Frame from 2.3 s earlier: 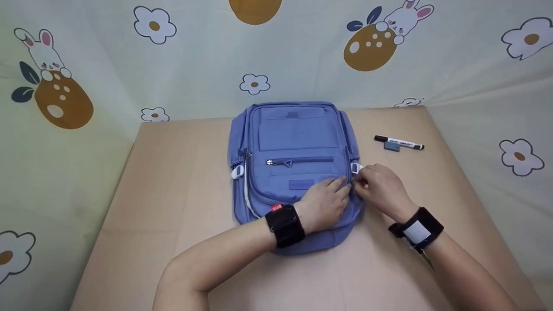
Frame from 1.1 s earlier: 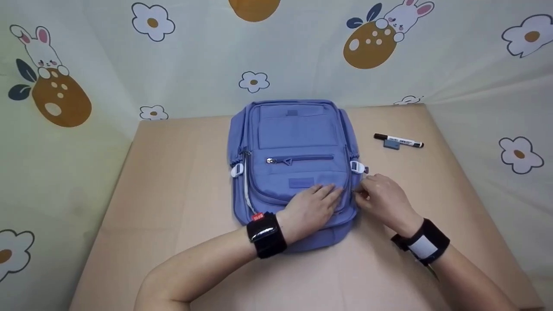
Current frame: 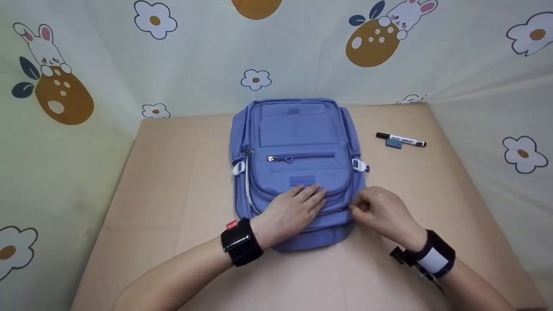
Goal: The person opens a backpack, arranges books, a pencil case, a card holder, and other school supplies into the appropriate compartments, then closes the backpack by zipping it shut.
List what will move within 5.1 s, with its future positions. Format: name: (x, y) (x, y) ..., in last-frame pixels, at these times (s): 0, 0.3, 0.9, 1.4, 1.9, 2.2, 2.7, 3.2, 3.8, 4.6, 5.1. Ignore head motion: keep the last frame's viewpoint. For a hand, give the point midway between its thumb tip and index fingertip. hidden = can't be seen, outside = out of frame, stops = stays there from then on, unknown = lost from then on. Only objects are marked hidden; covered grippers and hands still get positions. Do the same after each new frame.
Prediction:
left hand: (315, 210) (316, 209) (312, 209) (286, 211) (285, 210) (284, 211) (260, 212) (254, 211) (277, 225) (262, 220) (241, 204)
right hand: (351, 212) (349, 215) (330, 220) (333, 224) (314, 224) (299, 222) (301, 222) (282, 224) (277, 227) (287, 220) (289, 217)

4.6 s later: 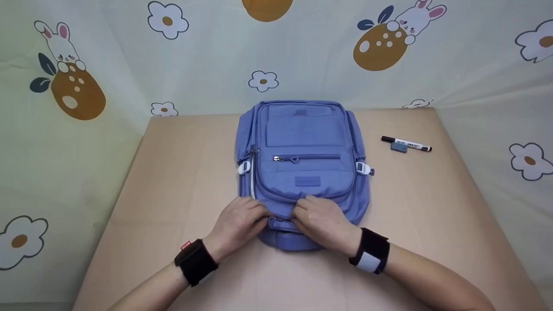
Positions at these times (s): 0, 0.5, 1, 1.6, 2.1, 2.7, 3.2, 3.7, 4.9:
left hand: (266, 219) (245, 203) (244, 201) (238, 190) (238, 167) (239, 152) (247, 149) (250, 153) (248, 173)
right hand: (291, 220) (293, 217) (273, 214) (278, 211) (278, 211) (278, 212) (277, 211) (291, 200) (298, 202)

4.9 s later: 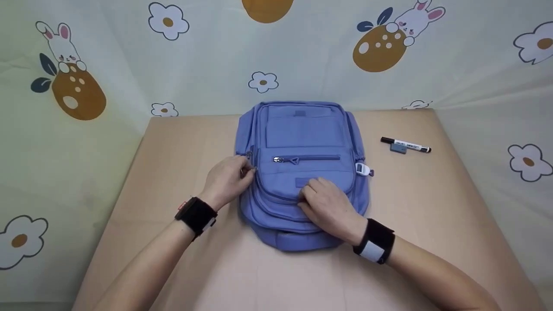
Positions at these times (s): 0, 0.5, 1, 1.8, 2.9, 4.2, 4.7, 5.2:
left hand: (248, 173) (249, 176) (252, 191) (253, 196) (280, 209) (288, 202) stops
right hand: (298, 202) (306, 202) (305, 202) (326, 198) (346, 193) (337, 200) (324, 210) (353, 201)

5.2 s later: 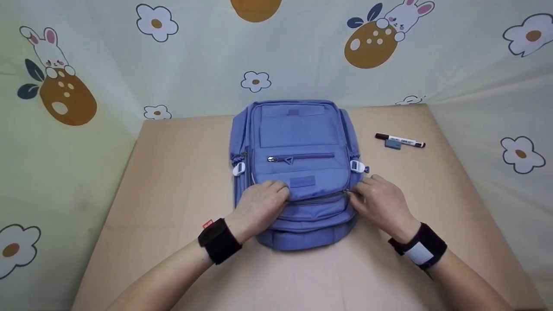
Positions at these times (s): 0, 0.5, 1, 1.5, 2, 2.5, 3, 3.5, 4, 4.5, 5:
small blue eraser: (392, 144) (392, 144) (392, 144) (392, 144) (392, 144) (392, 144) (388, 144) (388, 148) (353, 154) (313, 171) (315, 171)
left hand: (284, 200) (305, 197) (302, 196) (303, 198) (300, 200) (296, 193) (297, 154) (292, 124) stops
right hand: (348, 198) (347, 196) (354, 185) (350, 156) (359, 148) (389, 148) (389, 147) (388, 152) (352, 158) (311, 174) (320, 176)

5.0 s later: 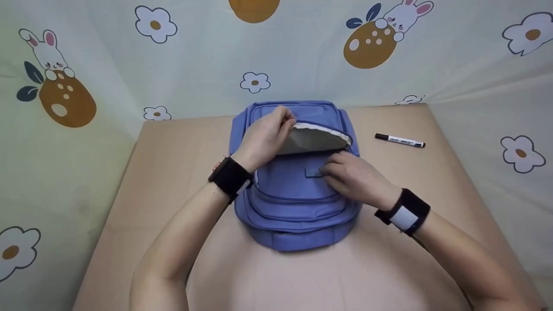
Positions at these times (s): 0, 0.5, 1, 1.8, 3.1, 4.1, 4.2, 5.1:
white marker with black cap: (400, 140) (400, 140) (400, 140) (397, 127) (306, 162) (310, 164) hidden hidden
left hand: (291, 122) (290, 125) (290, 126) (290, 127) (291, 126) (295, 151) (296, 161) (321, 190)
right hand: (320, 176) (384, 136) (398, 145) (394, 130) (311, 163) (359, 143) (355, 147) (347, 152)

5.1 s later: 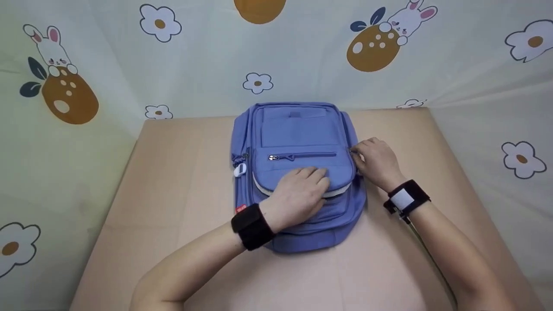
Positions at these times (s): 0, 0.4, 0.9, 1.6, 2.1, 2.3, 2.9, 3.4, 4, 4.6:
left hand: (322, 192) (336, 186) (331, 188) (330, 189) (306, 192) (297, 192) (295, 194) (293, 194) (261, 193) (265, 192)
right hand: (349, 155) (350, 155) (353, 162) (351, 196) (351, 196) (350, 197) (329, 207) (316, 210) (318, 212) (299, 213)

